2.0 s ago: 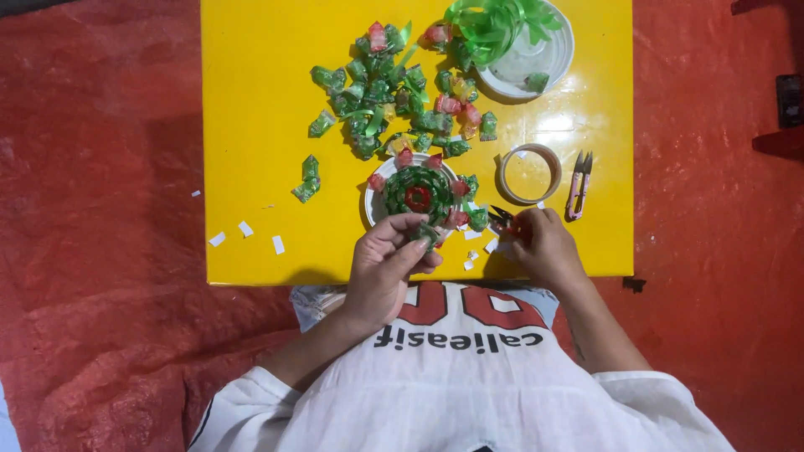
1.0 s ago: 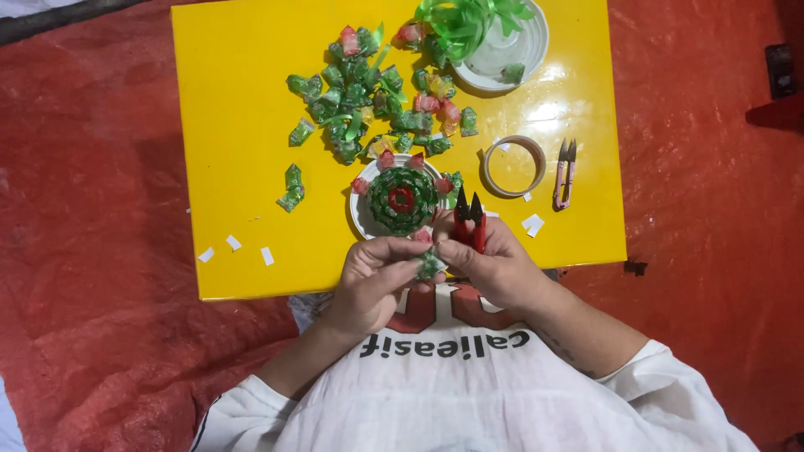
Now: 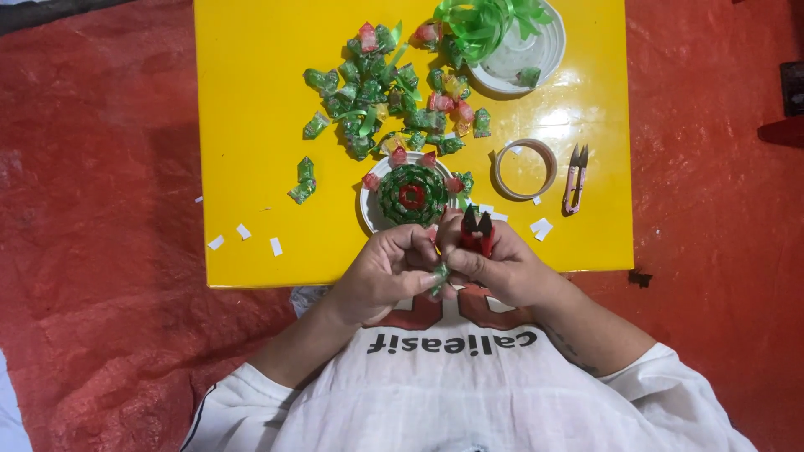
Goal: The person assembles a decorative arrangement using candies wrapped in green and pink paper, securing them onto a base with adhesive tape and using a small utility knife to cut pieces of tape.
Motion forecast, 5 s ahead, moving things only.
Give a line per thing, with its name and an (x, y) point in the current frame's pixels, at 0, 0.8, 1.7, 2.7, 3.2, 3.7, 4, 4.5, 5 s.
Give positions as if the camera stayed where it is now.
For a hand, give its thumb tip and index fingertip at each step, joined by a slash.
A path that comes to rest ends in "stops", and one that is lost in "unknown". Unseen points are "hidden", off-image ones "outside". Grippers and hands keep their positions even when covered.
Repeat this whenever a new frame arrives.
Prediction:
green wrapped candy: (440, 276) (430, 243) (423, 241) (422, 238) (423, 238) (429, 244) (432, 245) (430, 242) (437, 248)
red-handled thread snips: (476, 236) (480, 272) (490, 254) hidden hidden hidden hidden hidden hidden
left hand: (436, 280)/(434, 262) (436, 264)/(430, 243) (414, 240)/(415, 235) (421, 253)/(419, 240) (425, 255)/(421, 243) (423, 252)/(425, 233) (422, 245)/(427, 234) (418, 244)/(424, 235) (421, 252)/(428, 237)
right hand: (452, 254)/(442, 256) (448, 254)/(440, 240) (447, 244)/(435, 224) (451, 266)/(424, 224) (452, 259)/(423, 221) (454, 261)/(428, 227) (455, 259)/(428, 229) (462, 255)/(436, 220) (457, 263)/(432, 227)

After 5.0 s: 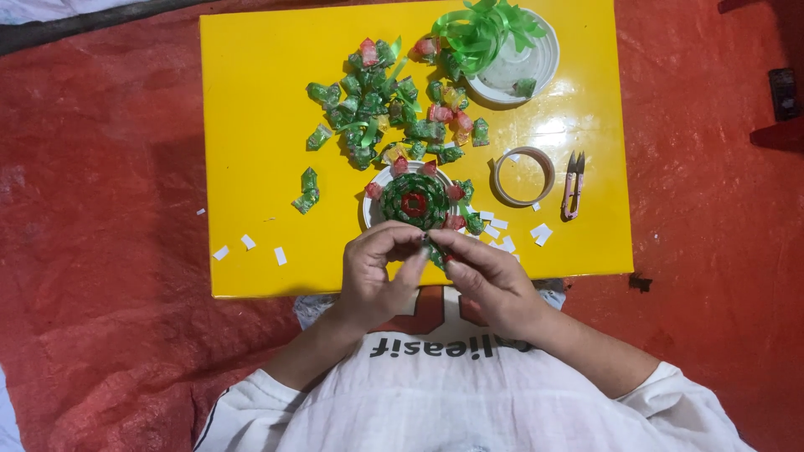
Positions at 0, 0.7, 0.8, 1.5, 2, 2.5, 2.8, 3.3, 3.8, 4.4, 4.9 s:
green wrapped candy: (435, 251) (423, 235) (425, 233) (427, 238) (435, 252) (428, 264) (422, 250) (424, 242) (428, 248) (431, 245) (442, 249)
red-handled thread snips: hidden (457, 262) (457, 262) hidden hidden (518, 243) (465, 260) (449, 268) hidden hidden hidden
left hand: (420, 255)/(426, 240) (420, 248)/(417, 232) (423, 251)/(420, 234) (432, 258)/(426, 238) (424, 261)/(423, 245) (422, 274)/(418, 257) (410, 252)/(410, 235) (420, 253)/(422, 237) (425, 268)/(427, 251) (422, 260)/(428, 247) (434, 269)/(430, 243)
right hand: (455, 265)/(429, 231) (453, 277)/(435, 227) (455, 272)/(435, 227) (455, 259)/(429, 225) (460, 273)/(437, 234) (526, 236)/(518, 185) (462, 283)/(454, 219) (452, 282)/(433, 237) (456, 277)/(432, 239) (459, 268)/(434, 236) (468, 266)/(444, 231)

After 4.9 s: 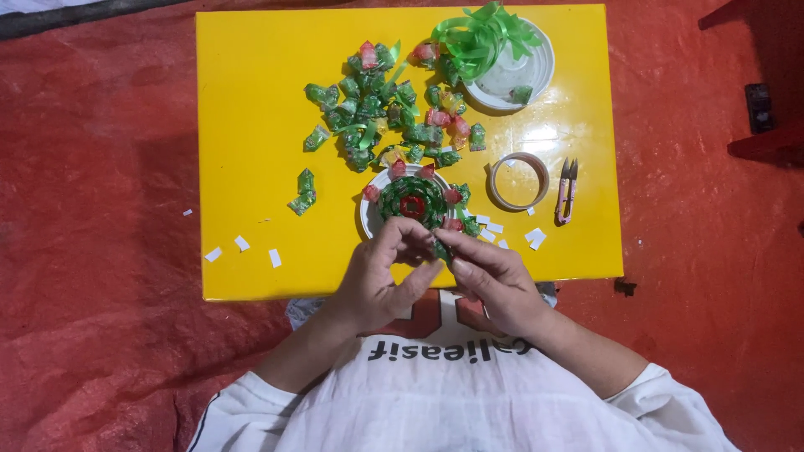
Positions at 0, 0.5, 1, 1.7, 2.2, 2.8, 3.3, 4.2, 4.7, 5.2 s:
green wrapped candy: (440, 249) (438, 253) (439, 258) (435, 266) (434, 270) (426, 249) (432, 248) stops
red-handled thread snips: hidden hidden hidden (464, 295) (475, 303) (465, 266) (460, 269) stops
left hand: (433, 269)/(428, 243) (428, 261)/(444, 242) (429, 259)/(445, 245) (420, 265)/(436, 252) (422, 272)/(432, 255) (412, 262)/(430, 235) (428, 264)/(436, 238) (431, 267)/(437, 240) (430, 264)/(436, 241) (437, 265)/(440, 241)
right hand: (464, 266)/(442, 232) (459, 270)/(435, 237) (461, 270)/(437, 240) (464, 279)/(437, 248) (468, 282)/(441, 247) (465, 289)/(454, 227) (461, 283)/(437, 232) (464, 288)/(439, 239) (465, 285)/(436, 241) (471, 283)/(442, 245)

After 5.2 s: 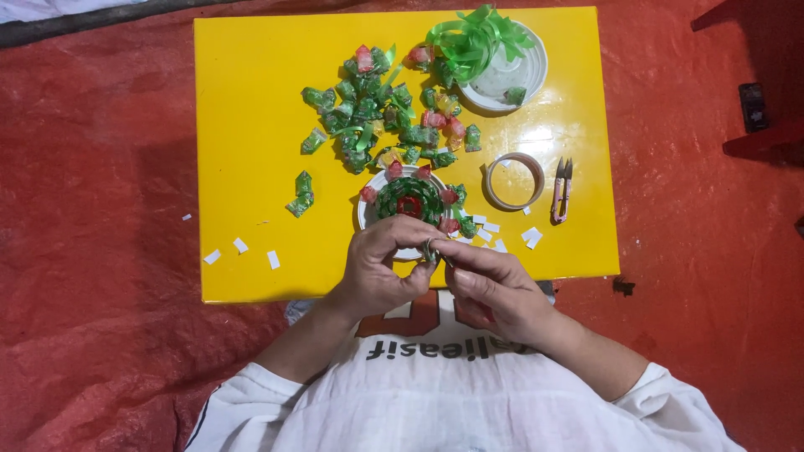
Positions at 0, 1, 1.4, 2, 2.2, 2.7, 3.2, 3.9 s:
red-handled thread snips: (455, 271) (486, 266) (484, 265) (490, 264) (497, 253) (498, 239) (491, 226) (463, 269)
left hand: (432, 266)/(435, 242) (414, 268)/(438, 243) (407, 254)/(436, 224) (411, 242)/(432, 224) (421, 256)/(436, 226) (449, 274)/(449, 239) (430, 268)/(430, 247) (412, 258)/(415, 235)
right hand: (465, 282)/(436, 245) (487, 264)/(473, 199) (467, 276)/(451, 246) (459, 271)/(462, 216) (450, 257)/(453, 219) (447, 248)/(453, 220) (456, 236)/(450, 211) (458, 285)/(442, 242)

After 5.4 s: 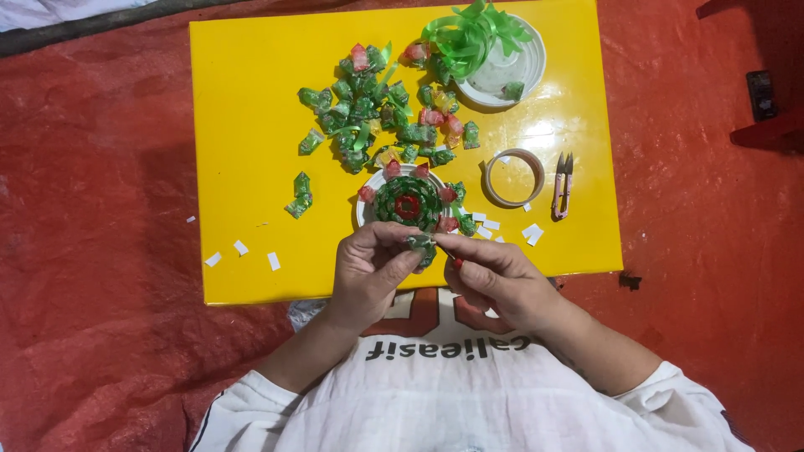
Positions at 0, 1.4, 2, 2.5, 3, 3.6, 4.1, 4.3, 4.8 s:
left hand: (415, 258)/(414, 236) (424, 255)/(417, 234) (420, 254)/(425, 233) (423, 251)/(426, 221) (426, 253)/(431, 228) (419, 248)/(424, 221) (427, 252)/(426, 226) (428, 252)/(430, 228) (431, 254)/(433, 240)
right hand: (470, 271)/(439, 238) (456, 266)/(435, 231) (461, 264)/(443, 228) (461, 264)/(442, 228) (467, 261)/(452, 223) (457, 273)/(445, 217) (460, 270)/(450, 211) (453, 266)/(438, 225) (454, 263)/(436, 233)

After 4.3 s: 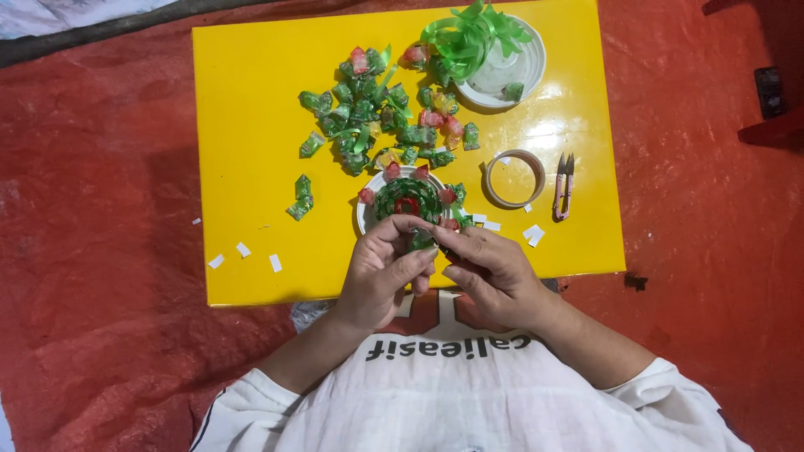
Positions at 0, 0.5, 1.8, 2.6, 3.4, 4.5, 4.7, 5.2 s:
green wrapped candy: (422, 240) (425, 244) (427, 246) (382, 212) (386, 223) (396, 233) stops
red-handled thread snips: (457, 257) hidden (472, 271) hidden (548, 249) (540, 249) (539, 250) (540, 256)
left hand: (428, 252)/(430, 229) (431, 255)/(433, 241) (426, 249)/(424, 231) (375, 216)/(376, 201) (394, 234)/(397, 213) (403, 243)/(408, 224) stops
right hand: (453, 266)/(437, 226) (454, 264)/(435, 234) (468, 255)/(442, 225) (533, 242)/(526, 199) (546, 225)/(536, 198) (541, 222)/(523, 205) (544, 223)/(523, 208) (535, 231)/(525, 211)

